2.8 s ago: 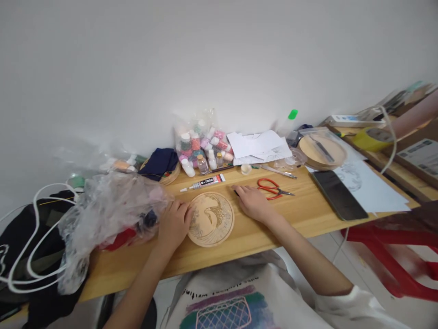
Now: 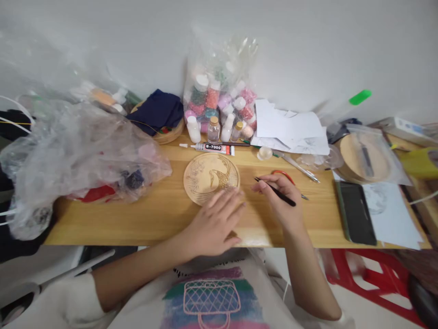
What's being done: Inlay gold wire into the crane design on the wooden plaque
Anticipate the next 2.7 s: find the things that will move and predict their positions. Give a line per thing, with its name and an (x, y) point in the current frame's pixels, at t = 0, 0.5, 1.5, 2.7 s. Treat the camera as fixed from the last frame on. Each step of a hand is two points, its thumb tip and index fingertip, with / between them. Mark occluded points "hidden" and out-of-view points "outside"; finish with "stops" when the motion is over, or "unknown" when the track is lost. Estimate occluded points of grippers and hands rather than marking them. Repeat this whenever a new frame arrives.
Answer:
black tweezers: (277, 193) (259, 199) (255, 189) (229, 207)
left hand: (240, 238)/(245, 205) (278, 234)/(278, 204) (257, 243)/(258, 204) (241, 223)/(246, 208)
right hand: (260, 182)/(260, 180) (242, 194)/(240, 188) (241, 186)/(235, 184) (217, 207)/(213, 204)

